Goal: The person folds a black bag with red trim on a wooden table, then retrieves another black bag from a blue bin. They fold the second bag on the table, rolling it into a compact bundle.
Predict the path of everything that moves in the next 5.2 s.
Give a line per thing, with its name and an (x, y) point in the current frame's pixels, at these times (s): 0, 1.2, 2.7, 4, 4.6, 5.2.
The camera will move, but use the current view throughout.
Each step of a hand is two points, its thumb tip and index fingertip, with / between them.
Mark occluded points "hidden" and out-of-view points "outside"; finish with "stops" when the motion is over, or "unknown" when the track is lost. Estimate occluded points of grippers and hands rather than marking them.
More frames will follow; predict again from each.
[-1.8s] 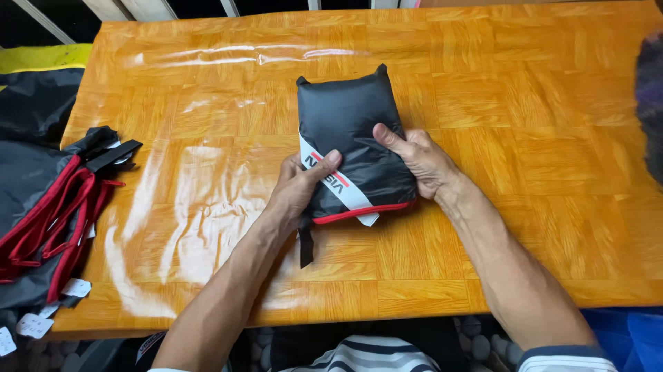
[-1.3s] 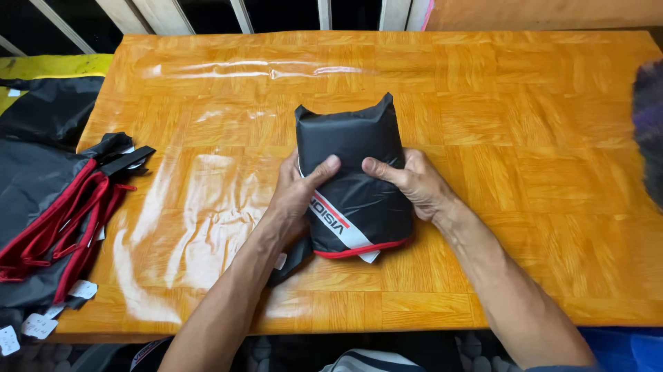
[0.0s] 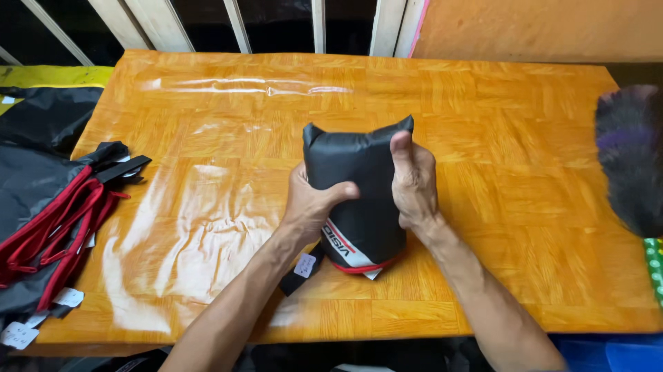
black VISION pouch with red zipper: (358, 196) (334, 178) (345, 193) (354, 192) (360, 188) (348, 183)
left hand: (368, 186)/(347, 162) (322, 161)/(335, 154) (369, 199)/(369, 167) (375, 197)/(375, 165) (367, 251)/(384, 180) (362, 228)/(373, 173)
right hand: (409, 134)/(392, 165) (367, 153)/(376, 143) (412, 217)/(411, 216) (387, 247)/(383, 245) (396, 248)/(386, 248) (374, 255)/(379, 246)

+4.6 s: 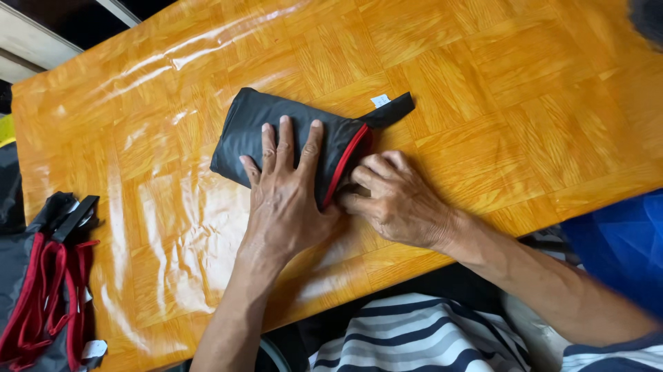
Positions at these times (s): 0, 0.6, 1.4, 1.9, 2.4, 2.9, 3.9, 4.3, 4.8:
black VISION pouch with red zipper: (292, 147) (280, 144) (284, 150) (280, 157) (273, 155) (272, 161) (276, 167) (287, 155) (286, 149)
left hand: (332, 208)/(317, 124) (321, 184)/(303, 121) (334, 186)/(342, 146) (338, 184)/(341, 142) (340, 180)/(329, 139) (327, 218)/(323, 205) (326, 243)/(314, 225) (353, 188)/(332, 117) (312, 144)/(240, 96)
right hand: (356, 198)/(345, 202) (339, 212)/(340, 200) (363, 183)/(352, 162) (344, 202)/(350, 184) (335, 218)/(337, 217) (331, 217)/(339, 222) (359, 173)/(369, 175) (368, 167)/(379, 169) (313, 90)/(340, 87)

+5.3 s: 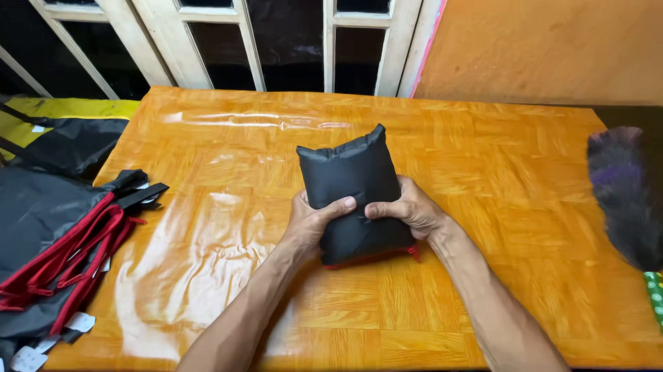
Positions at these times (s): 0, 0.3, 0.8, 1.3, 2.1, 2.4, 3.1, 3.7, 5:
black VISION pouch with red zipper: (355, 198) (348, 197) (347, 210) (349, 170) (350, 197) (366, 162) (330, 209) outside outside
left hand: (354, 198)/(342, 193) (347, 182)/(328, 169) (309, 155)/(314, 176) (354, 194)/(349, 170) (318, 171)/(332, 176) (333, 191)/(329, 163) (313, 205)/(301, 184) outside outside
right hand: (351, 212)/(355, 186) (351, 189)/(355, 171) (359, 174)/(360, 176) (351, 202)/(376, 162) (358, 182)/(360, 174) (387, 158)/(376, 153) (360, 178)/(352, 179) outside/(182, 334) outside

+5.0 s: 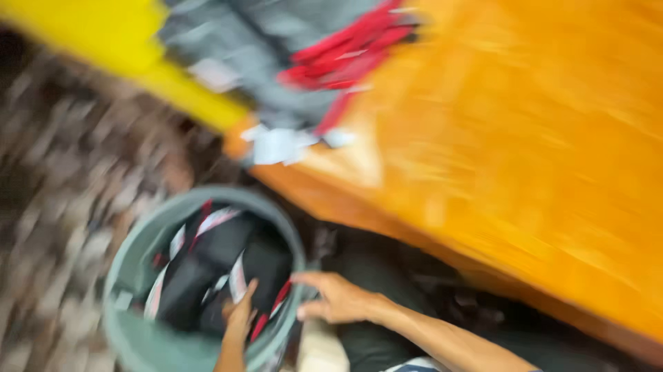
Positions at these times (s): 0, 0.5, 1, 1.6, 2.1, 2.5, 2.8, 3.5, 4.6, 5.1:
right hand: (301, 311)/(293, 277) outside outside outside outside outside outside outside outside outside

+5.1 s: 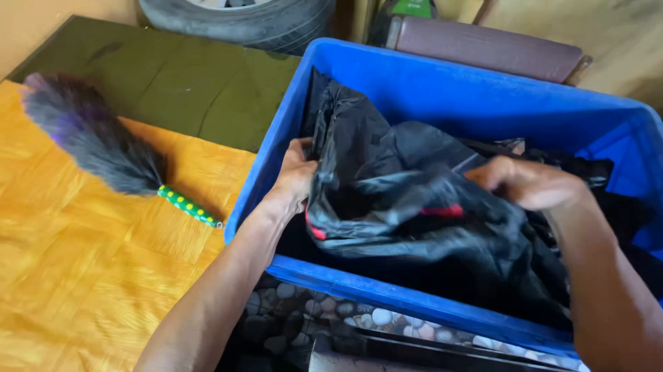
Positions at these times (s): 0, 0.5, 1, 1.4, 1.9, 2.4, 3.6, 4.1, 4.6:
large black nylon bag with red trim: (420, 202) (408, 216) (403, 192) (400, 203) (395, 189) (420, 199) outside outside outside
left hand: (333, 164)/(318, 140) (333, 168)/(336, 152) (344, 157)/(346, 143) (336, 141)/(330, 131) (351, 155)/(349, 143) (376, 235)/(364, 179) unknown
right hand: (483, 209)/(477, 220) (466, 279)/(476, 286) (439, 227)/(421, 164) (455, 282)/(431, 306) (436, 208)/(433, 181) (432, 177)/(433, 154) (115, 53)/outside outside outside

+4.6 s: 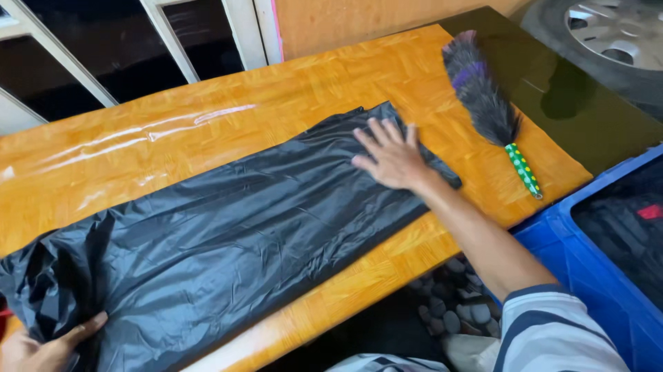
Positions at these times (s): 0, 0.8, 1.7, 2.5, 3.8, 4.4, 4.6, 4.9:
large black nylon bag with red trim: (228, 243) (292, 200) (262, 214) (299, 230) (284, 187) (258, 199) stops
feather duster with green dotted handle: (489, 109) (371, 98) (493, 117) (501, 124) (468, 122) (308, 188) (433, 136) (477, 103)
left hand: (104, 319)/(68, 315) (130, 283)/(119, 274) (129, 278)/(112, 279) (150, 234)/(146, 213) (253, 254)/(208, 220) (259, 262)/(159, 250) (259, 261)/(162, 244) (257, 257)/(180, 224)
right hand: (353, 159)/(355, 130) (414, 176)/(395, 139) (510, 155)/(505, 135) (373, 147)/(359, 129) (481, 141)/(481, 135) (387, 230)/(352, 198) (475, 191)/(455, 154) (505, 151)/(495, 119)

